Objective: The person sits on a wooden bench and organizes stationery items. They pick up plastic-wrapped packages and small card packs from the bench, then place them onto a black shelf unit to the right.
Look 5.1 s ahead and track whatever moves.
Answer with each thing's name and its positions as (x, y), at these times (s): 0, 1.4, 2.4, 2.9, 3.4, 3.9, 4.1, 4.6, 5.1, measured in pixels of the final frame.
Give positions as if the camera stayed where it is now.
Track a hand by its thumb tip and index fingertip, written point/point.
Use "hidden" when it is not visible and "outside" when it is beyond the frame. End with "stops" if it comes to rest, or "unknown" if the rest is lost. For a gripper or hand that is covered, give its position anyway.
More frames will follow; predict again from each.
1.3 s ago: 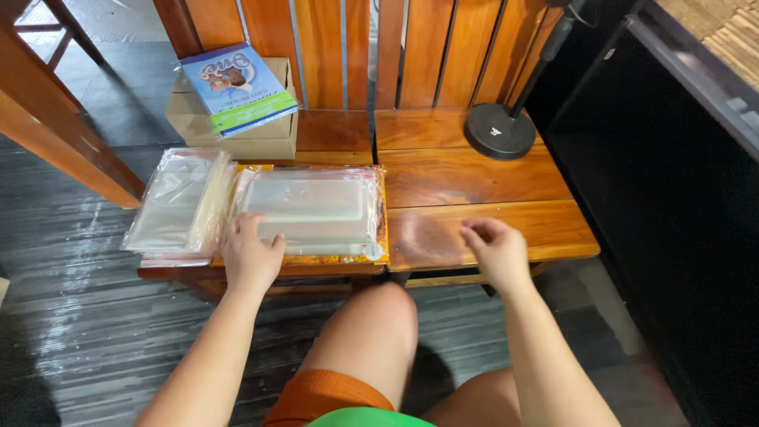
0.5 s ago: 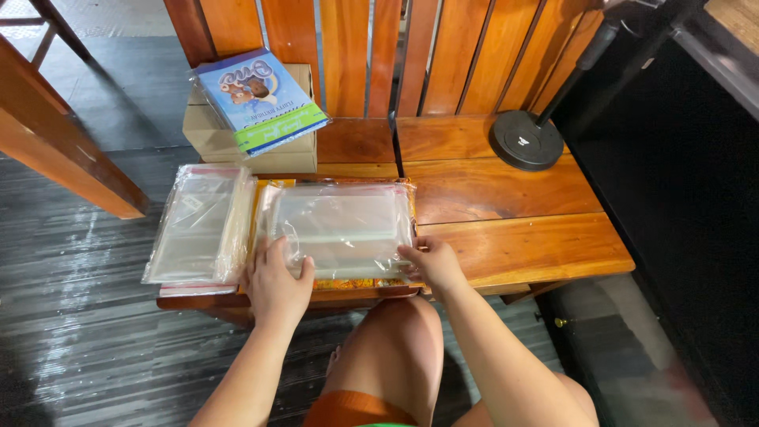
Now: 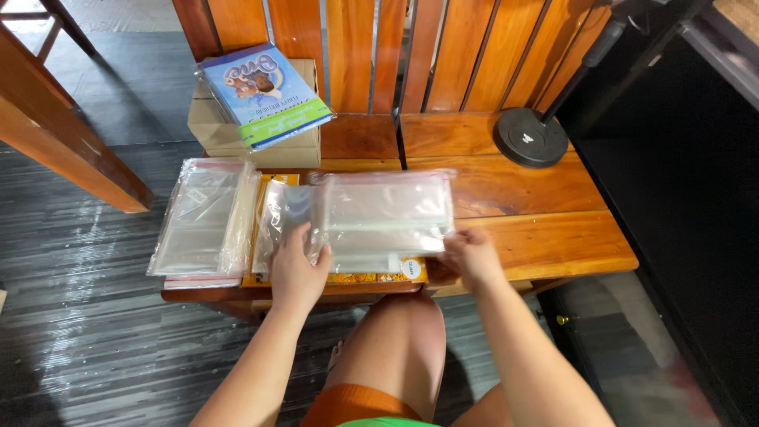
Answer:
wrapped pack of clear plastic bags: (383, 213) (519, 217) stops
flat stack of clear plastic sleeves: (296, 225) (346, 230) (430, 207) outside outside outside outside outside outside
left hand: (323, 249)/(309, 227) (279, 258)/(276, 254) (356, 245)/(360, 203) (712, 237)/(709, 205) outside outside outside outside outside
right hand: (442, 240)/(445, 232) (409, 253)/(412, 252) (525, 243)/(522, 225) outside outside outside outside outside outside

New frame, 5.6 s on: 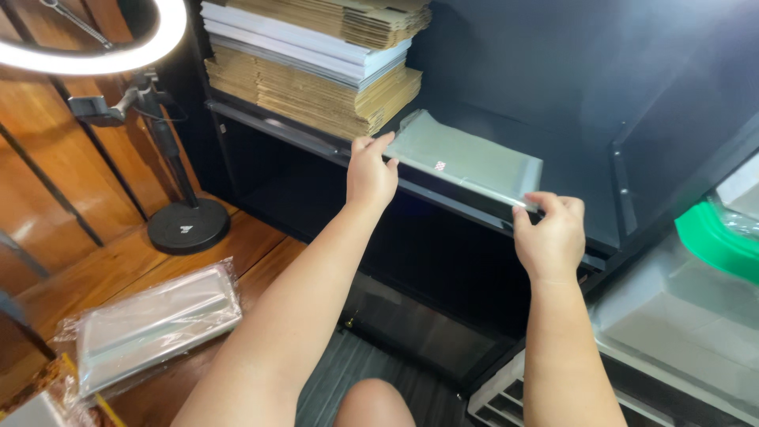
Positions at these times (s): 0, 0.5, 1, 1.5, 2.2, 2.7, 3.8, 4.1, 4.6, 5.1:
wrapped pack of clear plastic bags: (157, 329) (157, 329) (157, 329) (133, 331) (132, 332) (145, 337) (293, 245) (400, 184) (469, 144) (469, 151)
flat stack of clear plastic sleeves: (465, 160) (429, 177) (429, 177) (429, 177) (429, 177) (429, 177) (429, 177) (429, 177) hidden hidden
left hand: (392, 160)/(391, 138) (268, 313)/(264, 296) outside (76, 385)/(66, 395) (47, 384)/(38, 397) (56, 387)/(53, 383) (191, 279)/(183, 262) (300, 201)/(294, 186) (408, 144)/(387, 123) (416, 145)/(394, 128)
right hand: (518, 213)/(529, 200) (372, 246)/(373, 240) (233, 333)/(244, 321) (225, 312)/(240, 313) (224, 314)/(238, 311) (215, 338)/(229, 324) (353, 290)/(362, 260) (458, 237)/(474, 214) (526, 191)/(539, 176) (530, 185)/(537, 171)

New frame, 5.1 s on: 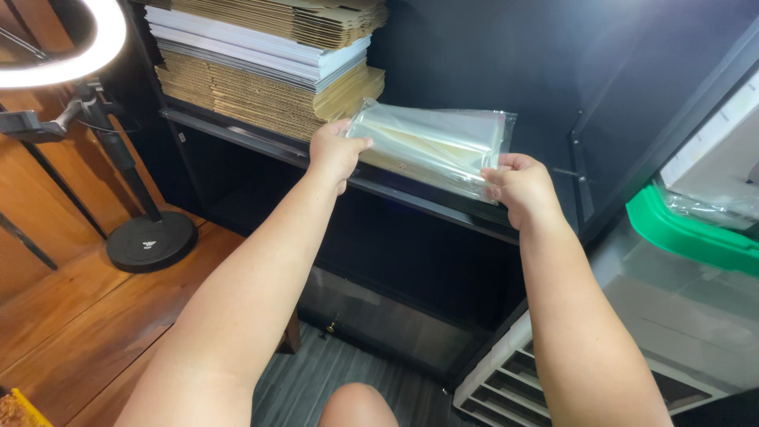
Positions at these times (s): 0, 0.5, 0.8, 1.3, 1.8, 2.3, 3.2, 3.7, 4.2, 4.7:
wrapped pack of clear plastic bags: (429, 145) (428, 149) (427, 151) (405, 140) stops
left hand: (371, 142)/(350, 125) (368, 150)/(345, 126) (367, 155)/(347, 134) (267, 253)/(255, 232) outside outside outside outside outside outside
right hand: (484, 175)/(492, 161) (482, 181)/(506, 165) (480, 179)/(505, 160) (434, 181)/(441, 168) (227, 282)/(225, 274) outside outside outside outside outside

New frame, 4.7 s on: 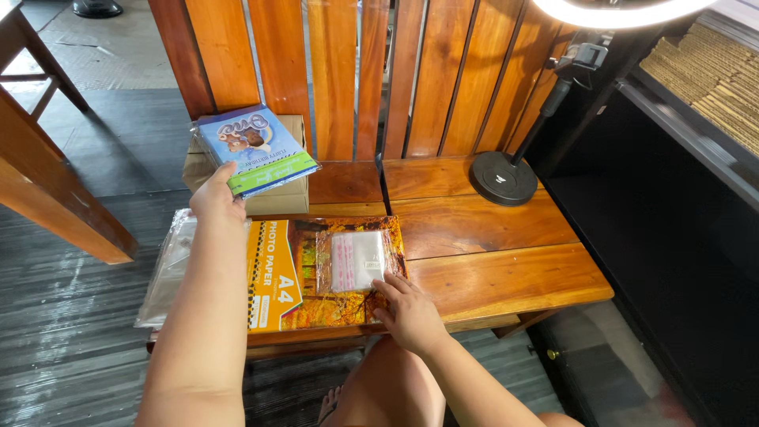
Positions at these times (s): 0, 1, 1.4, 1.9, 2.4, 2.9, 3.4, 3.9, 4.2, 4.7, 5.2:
blue and green printed packet: (255, 151) (362, 188) (494, 253) (508, 276) (511, 274) (520, 237) (474, 219) (496, 263) (508, 260) (538, 253) (715, 281)
left hand: (237, 162)/(227, 171) (343, 205)/(336, 204) (465, 260)/(459, 253) (488, 264)/(484, 251) (473, 293)/(466, 266) (478, 261)/(485, 247) (434, 214)/(433, 214) (452, 232)/(453, 239) (480, 254)/(472, 237) (505, 272)/(490, 223) (684, 308)/(649, 228)
right hand: (376, 310)/(376, 282) (449, 249)/(447, 246) (564, 265)/(515, 255) (521, 294)/(538, 288) (536, 298)/(554, 297) (575, 291)/(576, 289) (568, 278)/(570, 273) (571, 288)/(572, 275) (570, 295)/(576, 286) (607, 307)/(613, 294) outside

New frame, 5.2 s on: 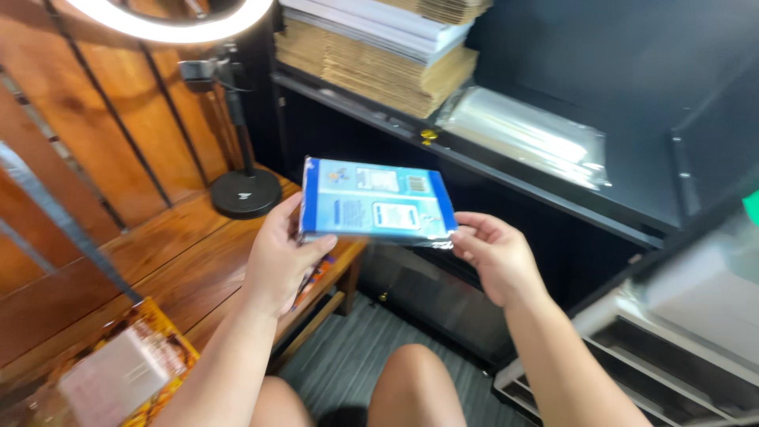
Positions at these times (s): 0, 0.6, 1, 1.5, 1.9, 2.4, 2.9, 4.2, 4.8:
blue and green printed packet: (377, 203) (518, 113) (523, 103) (520, 126) (516, 127) (507, 118) stops
orange wrapper with purple edges: (318, 273) (318, 273) (318, 273) (318, 273) (318, 273) (318, 273) (318, 273) (257, 266) (266, 258)
left hand: (341, 244)/(301, 196) (481, 124)/(464, 84) (482, 104)/(480, 80) (479, 124)/(475, 106) (476, 125)/(466, 106) (347, 227)/(344, 217) (262, 311)/(256, 306) (274, 303)/(259, 300) (256, 297)/(245, 295)
right hand: (453, 237)/(456, 218) (606, 163)/(620, 144) (592, 147)/(602, 134) (582, 160)/(587, 149) (581, 159)/(591, 144) (463, 220)/(461, 212) (342, 271)/(341, 264) (308, 270)/(318, 254) (322, 258)/(322, 256)

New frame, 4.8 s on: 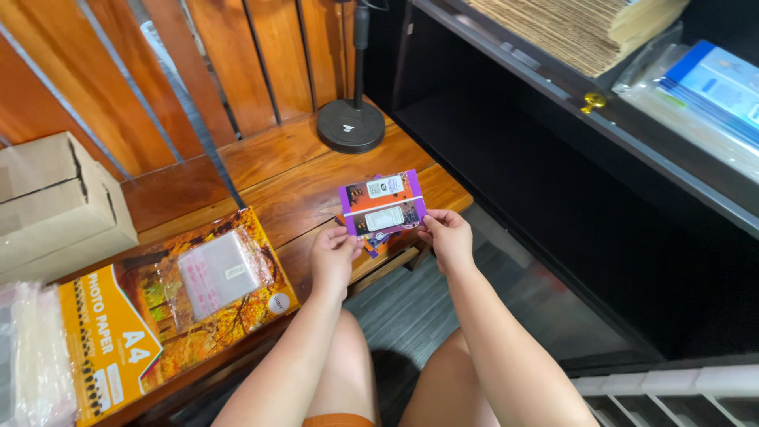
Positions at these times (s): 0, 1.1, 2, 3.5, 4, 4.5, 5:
orange wrapper with purple edges: (382, 204) outside outside (755, 106) hidden hidden hidden
purple wrapper with orange edges: (375, 241) (375, 241) (375, 241) (375, 241) (383, 217) (380, 215) (378, 214)
left hand: (353, 236)/(343, 230) (747, 74)/outside (719, 86)/(722, 81) (367, 247)/(358, 228) (380, 263)/(361, 236) (375, 257)/(362, 233) (365, 250)/(361, 234)
right hand: (425, 215)/(426, 213) outside outside (505, 220)/(506, 213) (422, 233)/(428, 210) (402, 238)/(414, 201) (404, 237)/(413, 208)

